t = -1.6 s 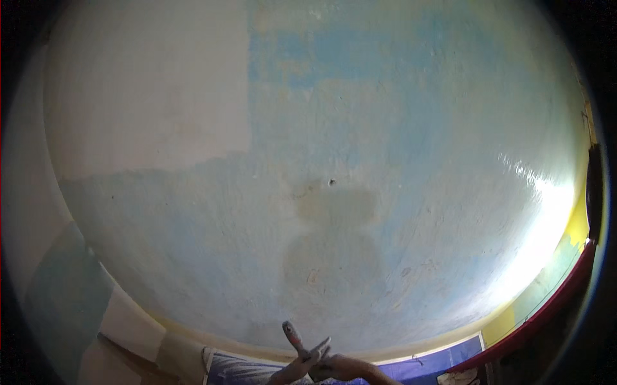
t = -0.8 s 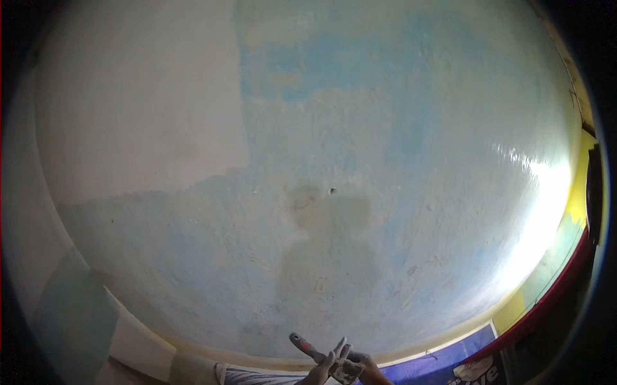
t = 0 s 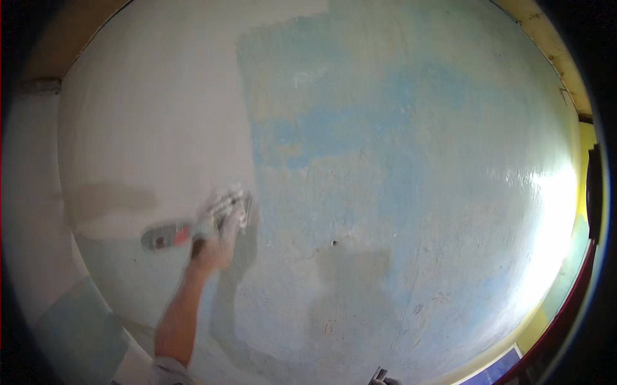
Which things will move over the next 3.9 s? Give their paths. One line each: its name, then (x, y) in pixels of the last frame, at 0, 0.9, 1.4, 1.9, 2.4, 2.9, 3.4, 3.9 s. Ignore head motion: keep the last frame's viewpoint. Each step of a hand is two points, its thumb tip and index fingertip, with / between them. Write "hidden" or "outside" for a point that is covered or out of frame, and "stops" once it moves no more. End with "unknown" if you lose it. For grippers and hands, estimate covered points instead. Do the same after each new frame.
putty knife with grey and red handle: (198, 230) (323, 20) (292, 2) (293, 33) (261, 9) (280, 14) (231, 9) (253, 23)
small dark metal scraper: (380, 376) (420, 367) (429, 353) (415, 362) (409, 350) (412, 356) (411, 354) (415, 350)
left hand: (245, 209)/(248, 198) (316, 22)/(315, 14) (299, 17)/(296, 13) (279, 33)/(279, 30) (267, 25)/(266, 17) (271, 19)/(268, 15) (238, 19)/(233, 15) (253, 25)/(249, 27)
right hand: (381, 380)/(376, 383) (417, 371)/(412, 378) (432, 352)/(428, 363) (416, 360)/(414, 369) (411, 350)/(408, 359) (414, 355)/(410, 365) stops

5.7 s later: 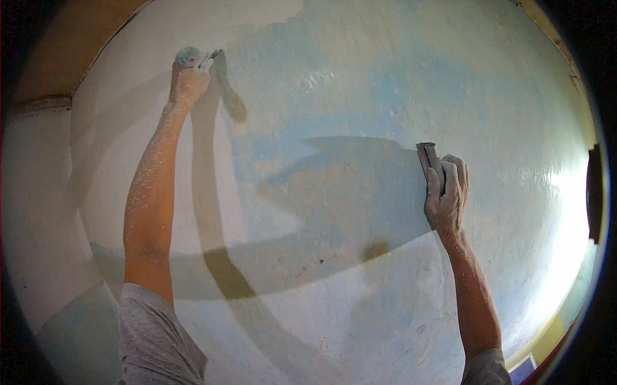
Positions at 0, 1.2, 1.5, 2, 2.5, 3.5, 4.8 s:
putty knife with grey and red handle: (197, 62) (209, 47) (209, 38) (210, 100) (198, 98) (243, 25) (235, 305)
small dark metal scraper: (430, 164) (427, 164) (423, 165) (422, 170) (421, 170) (414, 175) (392, 296)
left hand: (201, 59)/(200, 54) (217, 45)/(213, 34) (218, 48)/(217, 39) (217, 92)/(221, 86) (205, 103)/(208, 95) (241, 30)/(237, 31) (260, 295)/(271, 304)
right hand: (433, 169)/(438, 165) (432, 170)/(435, 165) (429, 172)/(433, 166) (428, 174)/(430, 166) (426, 176)/(429, 168) (422, 184)/(417, 170) (397, 300)/(394, 297)

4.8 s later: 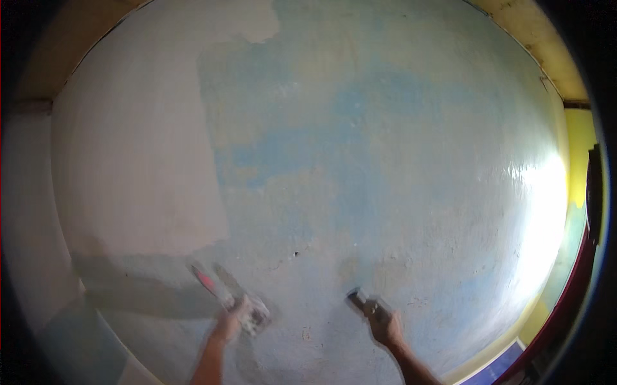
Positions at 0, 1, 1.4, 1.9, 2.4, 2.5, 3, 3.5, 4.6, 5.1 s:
putty knife with grey and red handle: (228, 302) (330, 366) (349, 354) (348, 104) (299, 34) (318, 7) (296, 13) (317, 24) (289, 20) (294, 35)
small dark metal scraper: (364, 304) (331, 341) (316, 355) (235, 189) (243, 205) (258, 196) (245, 204) (250, 204) (246, 207) (246, 209)
left hand: (248, 295)/(258, 302) (321, 384)/(322, 383) (319, 364)/(317, 353) (240, 200)/(231, 174) (242, 206)/(236, 189) (248, 203)/(242, 186) (240, 207)/(235, 192) (245, 210)/(237, 193) (242, 209)/(234, 190) (239, 213)/(231, 190)
right hand: (368, 308)/(366, 305) (321, 379)/(329, 376) (323, 365)/(319, 357) (316, 102)/(313, 94) (305, 29)/(297, 27) (309, 14)/(304, 12) (297, 17)/(288, 16) (305, 24)/(300, 21) (288, 24)/(280, 22) (286, 34)/(275, 34)

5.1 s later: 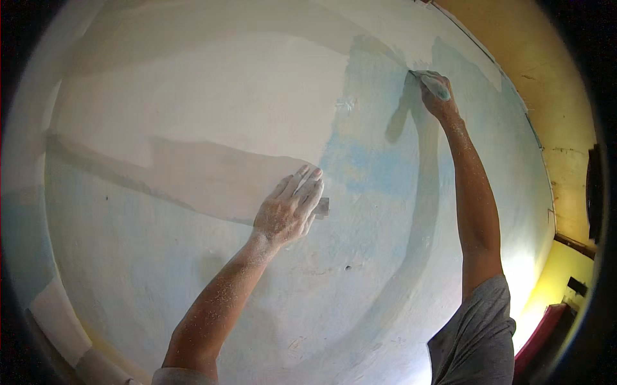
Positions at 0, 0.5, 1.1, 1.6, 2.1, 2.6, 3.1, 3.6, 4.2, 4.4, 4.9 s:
putty knife with grey and red handle: (427, 81) (422, 57) (422, 62) (405, 39) (416, 51) (405, 33) (393, 42) (422, 38) (446, 77) (424, 57) (444, 64)
small dark metal scraper: (321, 207) (321, 206) (319, 209) (314, 207) (319, 210) (318, 208) (320, 209) (312, 208) (318, 209) (298, 208) (307, 221)
left hand: (307, 206)/(318, 180) (312, 209)/(323, 181) (311, 212)/(322, 181) (309, 214)/(319, 182) (307, 213)/(319, 182) (312, 213)/(321, 181) (310, 211)/(320, 182) (305, 214)/(319, 183) (312, 216)/(321, 184) (298, 214)/(304, 181) (301, 228)/(303, 196)
right hand: (421, 75)/(412, 68) (425, 62)/(419, 55) (415, 59)/(411, 53) (408, 49)/(405, 47) (401, 47)/(400, 43) (399, 36)/(396, 36) (380, 36)/(376, 33) (414, 47)/(410, 41) (439, 68)/(431, 62) (429, 60)/(422, 56) (438, 65)/(434, 59)

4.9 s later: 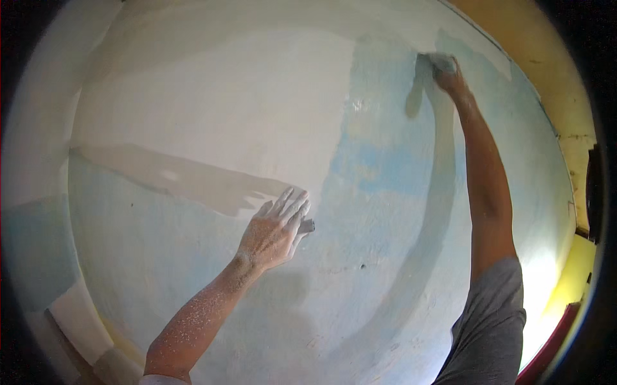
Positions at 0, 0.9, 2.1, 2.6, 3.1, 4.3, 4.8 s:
putty knife with grey and red handle: (437, 61) (452, 74) (397, 205) (351, 232) (348, 207) (293, 342) outside
small dark metal scraper: (306, 227) (307, 233) (296, 276) (316, 212) (320, 211) (254, 371) outside
left hand: (301, 234)/(301, 205) (303, 236)/(299, 208) (287, 277)/(296, 251) (310, 214)/(312, 186) (306, 216)/(310, 188) (263, 377)/(256, 355) outside
right hand: (430, 63)/(426, 57) (442, 69)/(435, 64) (389, 192)/(383, 176) (359, 215)/(357, 197) (361, 185)/(358, 168) (304, 350)/(300, 350) outside

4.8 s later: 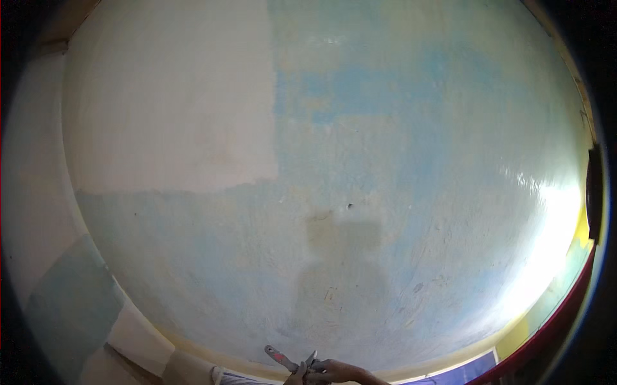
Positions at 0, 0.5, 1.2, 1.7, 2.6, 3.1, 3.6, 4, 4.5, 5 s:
putty knife with grey and red handle: (294, 368) (302, 368) (257, 207) (266, 194) (268, 214) (248, 176) (225, 141) (272, 219) (259, 197) (252, 148)
small dark metal scraper: (316, 369) (328, 369) (475, 156) (451, 105) (458, 109) (450, 108) (440, 109) (440, 108) (441, 101) (416, 105)
left hand: (304, 361)/(310, 354) (318, 364)/(314, 347) (262, 197)/(261, 175) (270, 185)/(266, 163) (268, 197)/(265, 178) (255, 159)/(257, 155) (247, 135)/(245, 139) (273, 201)/(272, 184) (261, 166)/(263, 166) (252, 144)/(252, 141)
right hand: (311, 375)/(309, 379) (323, 370)/(318, 370) (474, 155)/(461, 153) (445, 101)/(446, 99) (452, 105)/(451, 105) (444, 107)/(446, 105) (436, 111)/(440, 103) (435, 110)/(439, 103) (437, 107)/(440, 99) (422, 115)/(422, 91)

